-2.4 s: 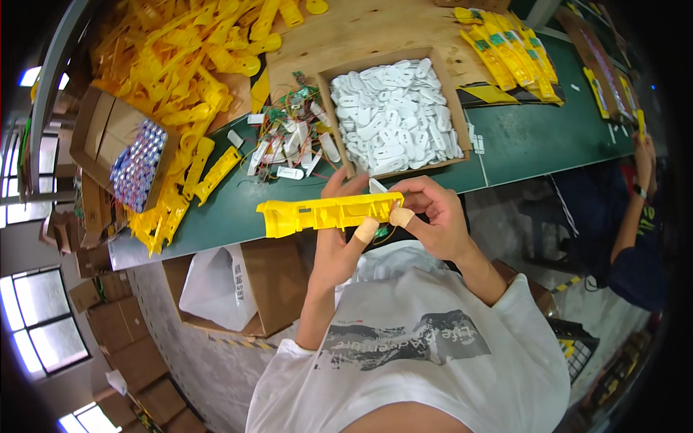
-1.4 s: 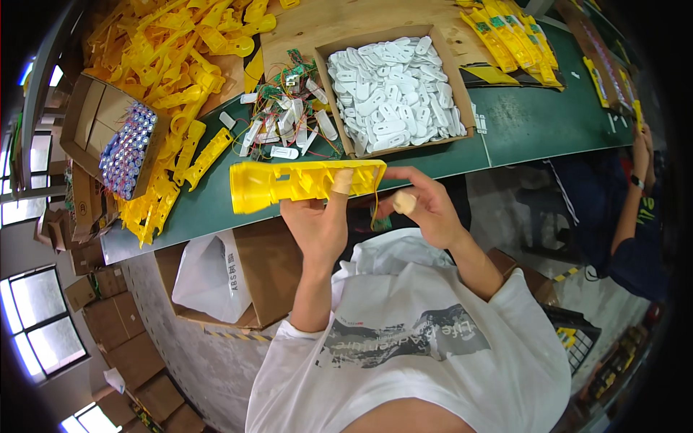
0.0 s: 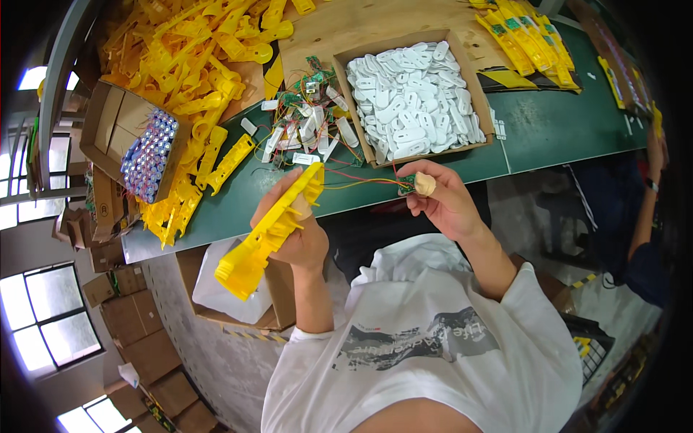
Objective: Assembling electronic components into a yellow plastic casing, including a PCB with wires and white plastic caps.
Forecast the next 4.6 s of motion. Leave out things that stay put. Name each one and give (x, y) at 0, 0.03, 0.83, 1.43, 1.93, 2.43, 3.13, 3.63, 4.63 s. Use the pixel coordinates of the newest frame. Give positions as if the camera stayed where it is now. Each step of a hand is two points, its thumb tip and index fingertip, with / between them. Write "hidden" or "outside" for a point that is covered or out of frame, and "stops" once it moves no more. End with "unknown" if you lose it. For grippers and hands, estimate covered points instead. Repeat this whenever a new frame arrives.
yellow plastic casing: (273, 229) (272, 232) (286, 152) (257, 211) (263, 181) (274, 175) (370, 178) (350, 191) (371, 208)
green circuit board with wires: (407, 185) (408, 186) (423, 229) (418, 194) (423, 198) (424, 220) (427, 182) (383, 196) (375, 195)
left hand: (306, 189)/(288, 176) (303, 192)/(285, 179) (312, 152)/(303, 133) (291, 179)/(266, 162) (288, 164)/(270, 146) (296, 159)/(279, 144) (390, 196)/(351, 143) (375, 204)/(373, 191) (337, 210)/(350, 173)
right hand: (422, 176)/(403, 176) (422, 174)/(405, 176) (418, 242)/(411, 225) (426, 186)/(415, 184) (435, 186)/(415, 188) (432, 207)/(417, 208) (427, 152)/(415, 171) (405, 177)/(384, 185) (389, 194)/(382, 185)

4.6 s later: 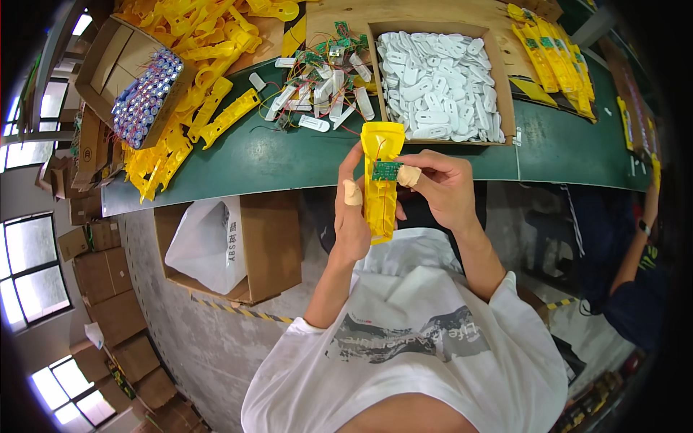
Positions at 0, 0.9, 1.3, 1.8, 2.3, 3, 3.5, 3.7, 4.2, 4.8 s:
yellow plastic casing: (381, 184) (397, 189) (410, 190) (418, 187) (400, 189) (418, 192) (422, 196) (426, 194) (430, 192) (434, 194)
green circuit board with wires: (388, 171) (400, 171) (412, 174) (419, 172) (396, 178) (420, 175) (422, 177) (428, 177) stops
left hand: (347, 179)/(363, 145) (387, 177)/(389, 166) (400, 179)/(405, 168) (419, 185)/(397, 139) (403, 186)/(389, 153) (409, 178)/(414, 161) (413, 177)/(419, 166) (420, 178)/(426, 168) (420, 182)/(425, 163) (427, 180)/(429, 163)
right hand: (404, 173)/(396, 162) (413, 177)/(406, 152) (427, 180)/(423, 150) (432, 177)/(438, 156) (412, 192)/(409, 167) (436, 184)/(427, 161) (436, 184)/(432, 161) (441, 184)/(435, 161) (446, 183)/(436, 158) (447, 191)/(443, 161)

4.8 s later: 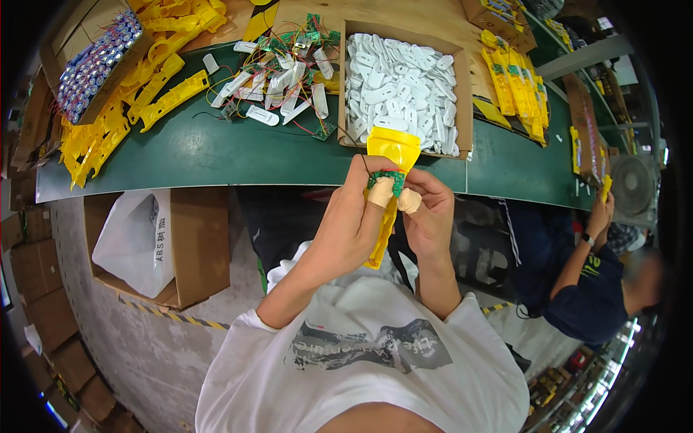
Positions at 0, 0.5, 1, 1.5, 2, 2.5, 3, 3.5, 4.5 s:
yellow plastic casing: (388, 200) (375, 195) (357, 189) (358, 183) (396, 177) (362, 194) (323, 178) (353, 196) (362, 209)
green circuit board with wires: (389, 182) (378, 181) (361, 174) (362, 170) (399, 163) (360, 183) (316, 156) (352, 177) (362, 191)
white plastic cap: hidden hidden hidden hidden hidden hidden (392, 129) (394, 173) (393, 192)
left hand: (384, 185)/(387, 168) (380, 187)/(388, 170) (373, 182)/(379, 169) (376, 181)/(381, 171) (382, 183)/(385, 174) (349, 200)/(350, 186) (307, 160)/(314, 146) (342, 176)/(347, 155) (362, 183)/(366, 163)
right hand: (402, 198)/(398, 168) (398, 193)/(409, 147) (383, 202)/(405, 140) (391, 189)/(406, 138) (396, 190)/(408, 150) (369, 199)/(365, 167) (401, 132)/(403, 125) (396, 176)/(391, 152) (389, 195)/(391, 155)

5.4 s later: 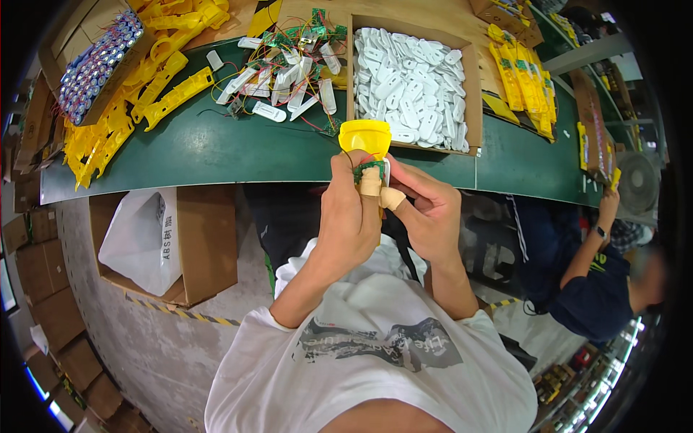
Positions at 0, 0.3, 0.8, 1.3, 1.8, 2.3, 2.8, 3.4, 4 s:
yellow plastic casing: (369, 179) (371, 176) (375, 172) (436, 169) (558, 84) (552, 97) stops
green circuit board with wires: (369, 170) (371, 171) (373, 170) (441, 163) (557, 79) (551, 85) stops
yellow plastic casing: hidden hidden hidden hidden hidden hidden outside (310, 255) (296, 198)
green circuit board with wires: hidden hidden hidden hidden hidden hidden hidden (274, 61) (400, 2)
left hand: (369, 177)/(369, 161) (370, 176)/(370, 161) (379, 171)/(377, 161) (436, 195)/(424, 137) (359, 207)/(371, 190) outside outside (272, 222)/(290, 223) (272, 174)/(282, 155)
right hand: (385, 197)/(387, 156) (387, 192)/(388, 156) (391, 190)/(394, 156) (428, 204)/(456, 146) (555, 90)/(564, 88) (539, 113)/(540, 105) (363, 208)/(362, 191) (294, 60)/(296, 54) (407, 7)/outside

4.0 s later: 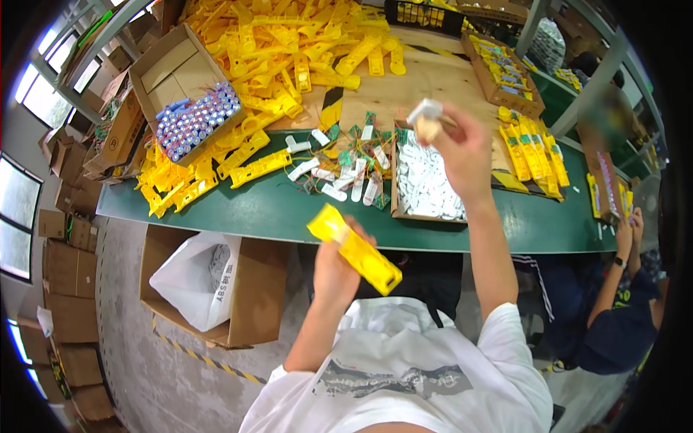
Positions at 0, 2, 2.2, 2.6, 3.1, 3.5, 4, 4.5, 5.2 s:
yellow plastic casing: (355, 250) (396, 236) (395, 236) (394, 208) (389, 160) (392, 171) (411, 216) (402, 214) (387, 211)
green circuit board with wires: (422, 121) (417, 222) (424, 228) (437, 239) (452, 253) (455, 253) (428, 225) (424, 221) (421, 227)
left hand: (341, 231)/(348, 220) (426, 246)/(405, 217) (424, 238)/(408, 224) (412, 215)/(393, 195) (408, 169)/(382, 146) (401, 182)/(374, 145) (419, 221)/(416, 222) (415, 220)/(412, 220) (403, 223)/(400, 217)
right hand: (426, 124)/(419, 106) (428, 237)/(426, 224) (430, 232)/(428, 223) (422, 242)/(428, 222) (442, 260)/(455, 258) (453, 250)/(466, 238) (435, 242)/(429, 227) (423, 248)/(415, 244) (412, 247)/(416, 241)

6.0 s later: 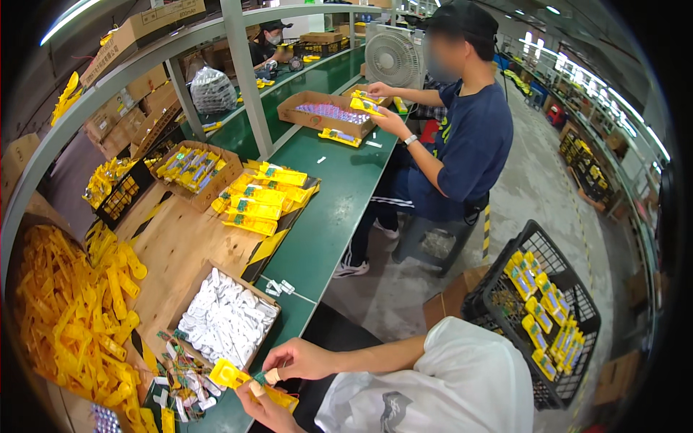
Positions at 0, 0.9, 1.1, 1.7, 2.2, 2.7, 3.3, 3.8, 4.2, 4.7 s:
yellow plastic casing: (253, 386) (261, 384) (262, 382) (275, 378) (273, 371) (275, 371) (275, 375) (276, 379) stops
green circuit board with wires: (261, 378) (263, 370) (264, 367) (266, 371) (265, 363) (266, 362) (264, 365) (266, 369) stops
left hand: (251, 384)/(255, 382) (241, 401)/(236, 370) (241, 399)/(240, 367) (263, 379)/(256, 367) (261, 373)/(255, 364) (260, 373)/(260, 366) (256, 379)/(266, 370) (261, 381)/(266, 377) stops
right hand: (271, 378)/(265, 373) (271, 367)/(263, 360) (270, 364)/(263, 357) (271, 365)/(260, 350) (272, 357)/(263, 345) (274, 361)/(263, 348) (272, 364)/(263, 355) (276, 369)/(268, 364) stops

